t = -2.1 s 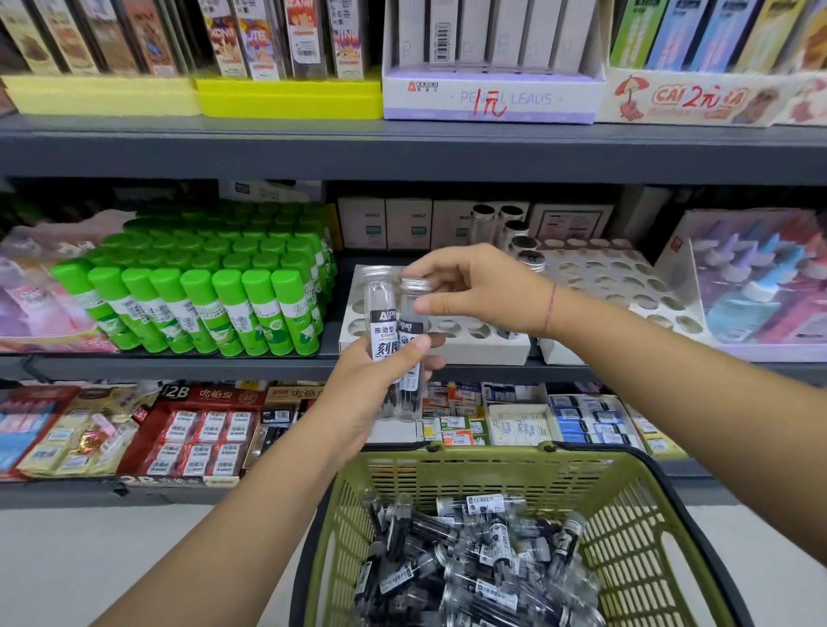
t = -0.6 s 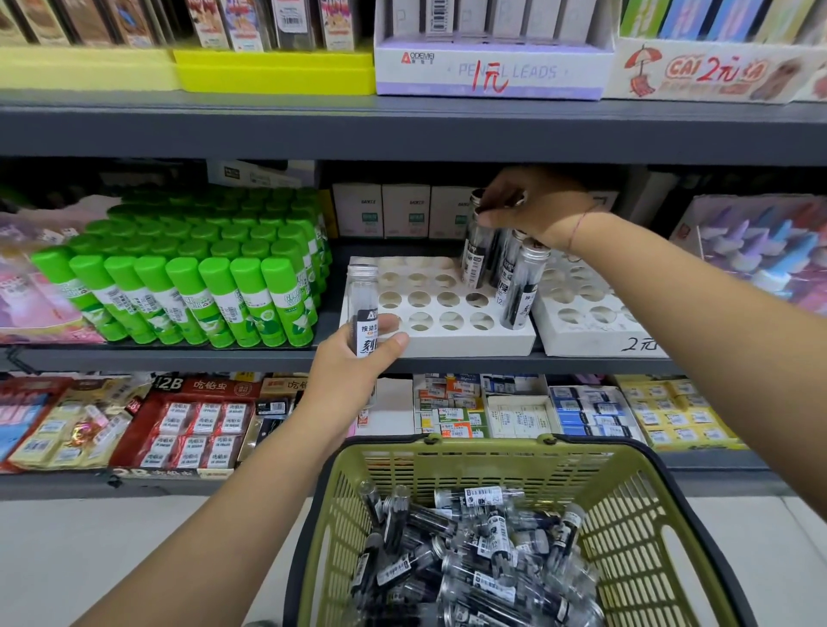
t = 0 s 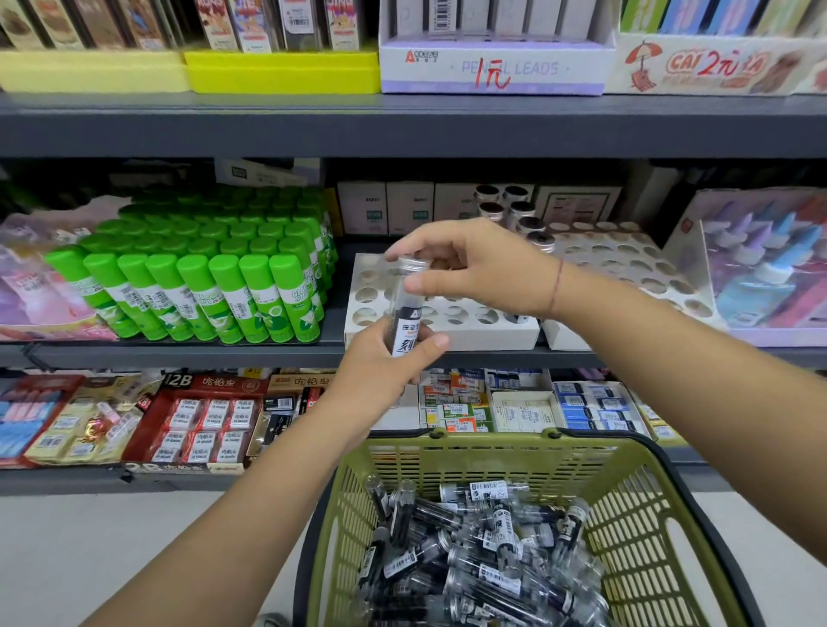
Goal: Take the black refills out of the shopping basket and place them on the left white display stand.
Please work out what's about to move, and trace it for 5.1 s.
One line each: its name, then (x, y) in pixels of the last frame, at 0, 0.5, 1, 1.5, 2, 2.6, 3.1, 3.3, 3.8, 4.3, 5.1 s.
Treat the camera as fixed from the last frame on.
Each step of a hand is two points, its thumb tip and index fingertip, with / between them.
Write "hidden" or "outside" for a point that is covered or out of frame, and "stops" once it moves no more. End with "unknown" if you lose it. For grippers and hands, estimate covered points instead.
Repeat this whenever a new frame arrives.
clear tube of black refills: (406, 318) (490, 251) stops
clear tube of black refills: hidden hidden hidden hidden hidden hidden (455, 558) (464, 561) (420, 548) (394, 562) (377, 550)
clear tube of black refills: hidden hidden hidden hidden hidden hidden (453, 518) (458, 523) (464, 531) (421, 547) (401, 537)
left hand: (443, 333)/(430, 341) (433, 364)/(420, 309) (439, 366)/(421, 309) (433, 369)/(421, 310) (362, 511)/(333, 460) (363, 506)/(332, 455) (429, 552)/(396, 458) (466, 579)/(453, 488) (430, 512)/(437, 512) (437, 538)/(434, 531) (421, 519)/(418, 515)
right hand: (404, 285)/(391, 265) (492, 216)/(493, 190) (487, 234)/(484, 214) (477, 230)/(478, 206) (426, 541)/(438, 493) (405, 590)/(417, 525) (435, 544)/(442, 537) (449, 537)/(445, 550) (464, 513)/(435, 529) (442, 536)/(427, 511) (443, 558)/(435, 539)

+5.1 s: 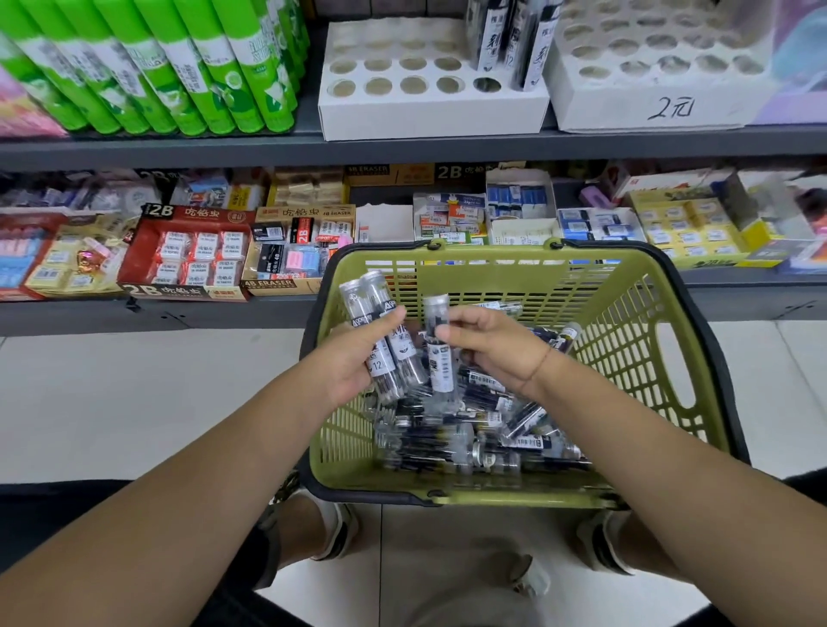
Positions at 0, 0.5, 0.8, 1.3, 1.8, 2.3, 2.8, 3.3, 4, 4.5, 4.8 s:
clear tube of black refills: (371, 341) (388, 353) (370, 344) (366, 344) (353, 249) (341, 143) (334, 128) (332, 130) (351, 115) (342, 136) (345, 145)
clear tube of black refills: (394, 331) (411, 296) (387, 286) (381, 286) (376, 167) (365, 42) (342, 31) (340, 35) (371, 68) (370, 116) (373, 127)
clear tube of black refills: (441, 352) (420, 358) (398, 348) (394, 344) (390, 255) (386, 156) (375, 137) (374, 136) (404, 122) outside outside
clear tube of black refills: hidden hidden (438, 452) (431, 458) (451, 323) outside outside outside outside stops
left hand: (412, 311)/(411, 316) (450, 332)/(417, 321) (415, 323)/(395, 324) (419, 319)/(402, 318) (413, 217)/(385, 223) (419, 119)/(390, 107) (398, 109)/(378, 87) (395, 109)/(380, 86) (421, 69)/(406, 66) (393, 103)/(378, 93) (396, 115)/(376, 94)
right hand: (433, 339)/(426, 327) (421, 325)/(422, 323) (457, 431)/(456, 419) (462, 468)/(461, 446) (490, 308)/(495, 308) outside outside outside (382, 21)/(393, 3) outside outside

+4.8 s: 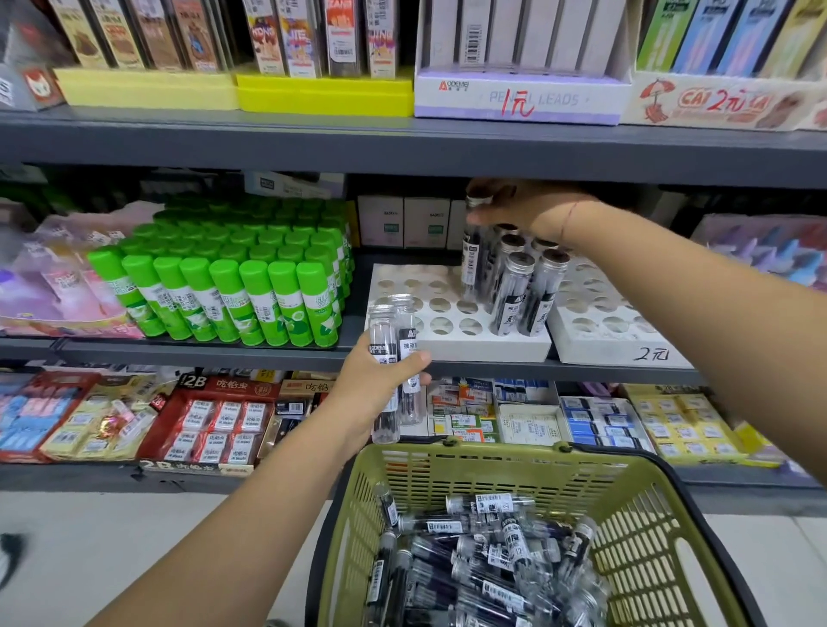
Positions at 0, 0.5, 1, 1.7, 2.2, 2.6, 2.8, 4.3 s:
clear tube of black refills: (384, 372) (385, 373) (384, 373) (385, 373) (385, 375) (378, 368) (382, 368) (368, 361)
clear tube of black refills: (408, 359) (409, 361) (408, 360) (408, 361) (409, 362) (403, 353) (409, 352) (469, 255)
clear tube of black refills: (472, 246) (469, 231) (474, 230) (467, 231) (465, 244) (465, 247) (461, 263) hidden
left hand: (429, 355)/(412, 332) (431, 356)/(415, 334) (429, 356)/(414, 334) (432, 355)/(415, 333) (434, 358)/(415, 335) (422, 348)/(410, 332) (426, 350)/(418, 335) (400, 336)/(393, 320)
right hand: (463, 210)/(464, 187) (468, 202)/(473, 186) (470, 201)/(477, 200) (463, 195)/(469, 182) (465, 194)/(464, 203) (456, 206)/(458, 205) (415, 244)/(414, 218) (467, 228)/(472, 221)

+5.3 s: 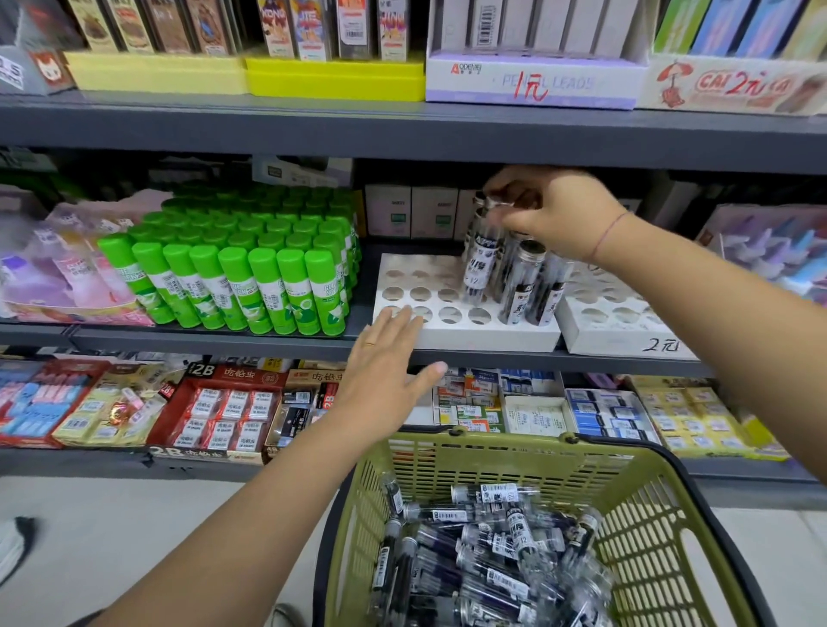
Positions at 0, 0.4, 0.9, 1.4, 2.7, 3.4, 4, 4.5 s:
clear tube of black refills: hidden hidden hidden hidden (408, 531) (379, 552) (397, 551) (366, 524)
clear tube of black refills: hidden hidden hidden hidden (439, 545) (408, 557) (423, 553) hidden
clear tube of black refills: hidden hidden hidden hidden (523, 550) (523, 535) (465, 550) (399, 535)
left hand: (442, 356)/(421, 307) (440, 360)/(419, 306) (440, 360)/(421, 306) (396, 450)/(372, 399) (450, 498)/(432, 484) (419, 509)/(416, 506) (441, 503)/(428, 503) (414, 485)/(405, 486)
right hand: (486, 215)/(484, 192) (487, 224)/(483, 203) (478, 233)/(473, 222) (429, 504)/(428, 477) (397, 549)/(400, 520) (507, 537)/(529, 514) (465, 576)/(455, 533) (442, 528)/(438, 523)

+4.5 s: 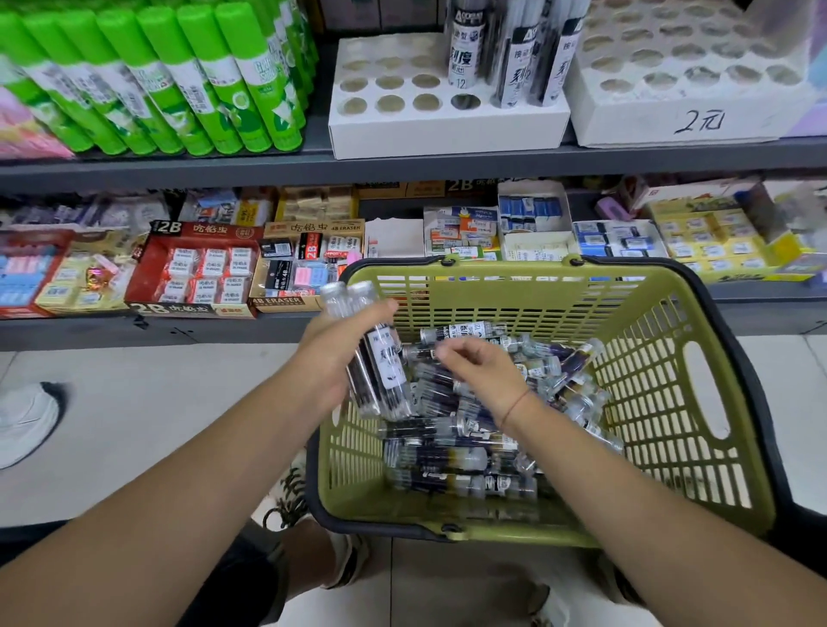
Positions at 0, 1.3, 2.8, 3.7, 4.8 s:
clear tube of black refills: (351, 349) (340, 329) (332, 165) (329, 154) (325, 173)
clear tube of black refills: (382, 352) (370, 332) (360, 167) (362, 146) outside
clear tube of black refills: hidden (472, 339) outside outside outside
left hand: (399, 309)/(392, 314) (396, 288)/(387, 300) (398, 133)/(375, 117) (403, 82)/(384, 108) (367, 132)/(364, 118)
right hand: (434, 353)/(430, 350) (453, 348)/(462, 329) outside outside outside

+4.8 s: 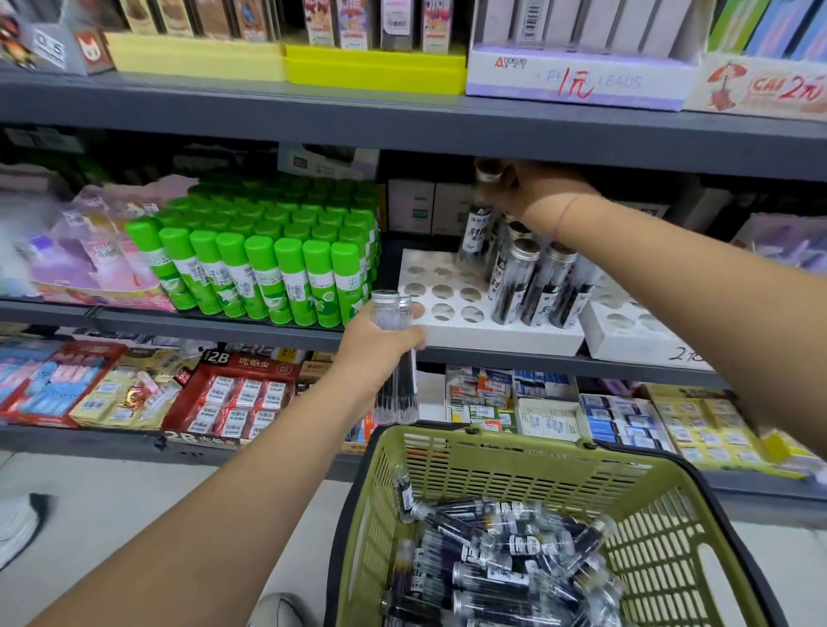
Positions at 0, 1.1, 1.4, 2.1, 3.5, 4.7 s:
clear tube of black refills: (384, 358) (384, 355) (382, 355) (395, 348) (377, 347) (408, 259)
clear tube of black refills: (404, 359) (406, 358) (405, 358) (425, 345) (447, 225) (444, 233)
clear tube of black refills: (478, 217) (479, 221) (475, 236) stops
left hand: (423, 334)/(421, 319) (424, 331)/(424, 313) (423, 331)/(424, 322) (446, 308)/(436, 302) (414, 296)/(403, 288) (405, 301)/(386, 283)
right hand: (474, 184)/(486, 157) (477, 192)/(473, 179) (472, 206)/(473, 196) (417, 274)/(425, 280) (443, 191)/(441, 172) (422, 184)/(422, 178)

